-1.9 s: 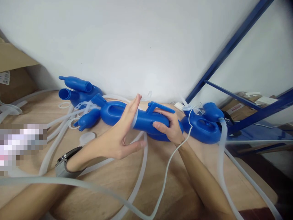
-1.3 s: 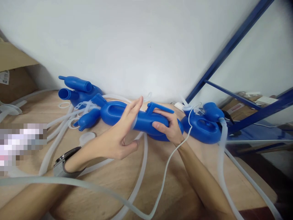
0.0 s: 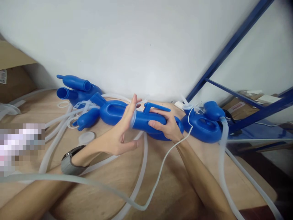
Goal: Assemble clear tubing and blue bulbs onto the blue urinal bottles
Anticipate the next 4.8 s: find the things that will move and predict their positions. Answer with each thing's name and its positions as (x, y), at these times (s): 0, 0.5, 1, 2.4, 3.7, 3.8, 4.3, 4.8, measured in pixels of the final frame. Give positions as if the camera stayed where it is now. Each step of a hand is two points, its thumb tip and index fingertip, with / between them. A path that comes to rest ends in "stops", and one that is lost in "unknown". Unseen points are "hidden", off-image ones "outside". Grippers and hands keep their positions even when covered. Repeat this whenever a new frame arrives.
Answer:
left hand: (141, 145)/(135, 96) (140, 145)/(131, 90) (136, 126)/(130, 85) (134, 110)/(142, 111) (140, 123)/(146, 108) (140, 122)/(145, 110) (140, 124)/(143, 116) (140, 125)/(146, 119)
right hand: (145, 123)/(144, 111) (147, 122)/(145, 111) (157, 123)/(148, 112) (158, 123)/(144, 112) (143, 128)/(148, 99) (142, 129)/(147, 99) (146, 126)/(142, 101) (148, 118)/(137, 112)

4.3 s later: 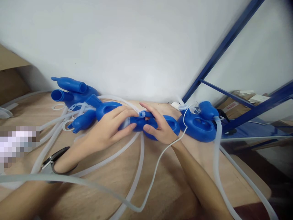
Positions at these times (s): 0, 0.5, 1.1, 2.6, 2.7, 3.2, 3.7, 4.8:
blue bulb with handle and white cap: (140, 123) (140, 126) (139, 128) (132, 119) (123, 116) (99, 124) hidden (107, 137)
left hand: (135, 124)/(138, 116) (135, 126)/(141, 119) (134, 128)/(142, 123) (129, 119)/(129, 109) (122, 110)/(119, 101) (103, 113)/(98, 113) unknown
right hand: (140, 126)/(137, 102) (143, 119)/(132, 113) (140, 118)/(132, 116) (144, 117)/(138, 108) (150, 111)/(147, 104) (154, 115)/(153, 113) (156, 113)/(154, 113) (157, 112)/(156, 113)

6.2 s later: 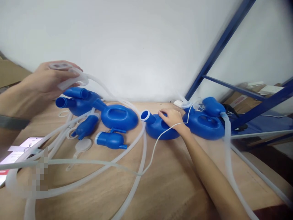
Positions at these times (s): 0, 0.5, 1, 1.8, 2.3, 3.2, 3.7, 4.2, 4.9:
clear tubing with screw cap: (142, 163) (142, 145) (142, 125) (141, 140) (130, 125) (112, 103) (117, 90) (117, 91) (115, 96)

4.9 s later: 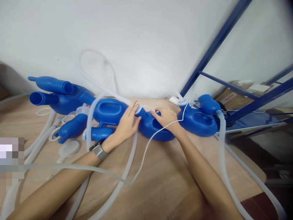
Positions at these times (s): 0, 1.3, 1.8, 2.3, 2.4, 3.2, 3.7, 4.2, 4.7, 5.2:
blue urinal bottle: (156, 127) (155, 134) stops
right hand: (150, 111)/(152, 112) (143, 129)/(140, 114) (146, 131)/(141, 113) (146, 130)/(141, 114) (146, 131)/(141, 114) (146, 130)/(141, 114) (146, 130)/(141, 114) (147, 131)/(143, 108) (150, 114)/(143, 114) (144, 116)/(142, 114)

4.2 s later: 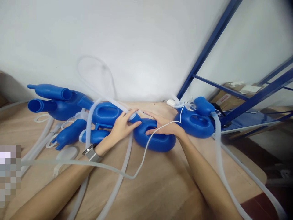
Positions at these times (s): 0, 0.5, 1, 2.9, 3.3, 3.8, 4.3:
blue urinal bottle: (154, 135) (154, 136) (153, 136) (158, 131) (159, 130) (161, 128) (162, 127)
left hand: (139, 121)/(137, 109) (141, 121)/(138, 109) (139, 115)/(137, 109) (106, 174)/(112, 159) unknown
right hand: (145, 134)/(140, 111) (148, 117)/(141, 118) (142, 119)/(140, 118) (148, 114)/(149, 114) (151, 112)/(153, 109) unknown

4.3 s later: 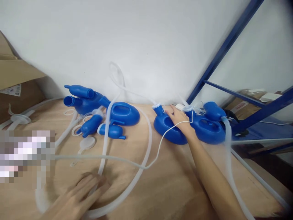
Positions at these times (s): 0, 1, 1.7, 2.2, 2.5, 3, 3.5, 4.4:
blue bulb with handle and white cap: (112, 131) (112, 131) (111, 130) (101, 122) (101, 124) (101, 130) (109, 123) (103, 115)
blue urinal bottle: (170, 128) (160, 123) stops
clear tubing with screw cap: (113, 102) (112, 109) (129, 132) (137, 111) (138, 111) (142, 117) (142, 114) (151, 116)
left hand: (95, 219)/(105, 187) (115, 155)/(120, 142) (112, 131)/(117, 120) (99, 127)/(102, 114) unknown
right hand: (166, 110)/(170, 105) (118, 154)/(115, 130) (137, 129)/(144, 124) (161, 112)/(157, 112) (168, 108)/(166, 110) (166, 110)/(167, 112) (149, 114)/(144, 100) (149, 115)/(142, 110)

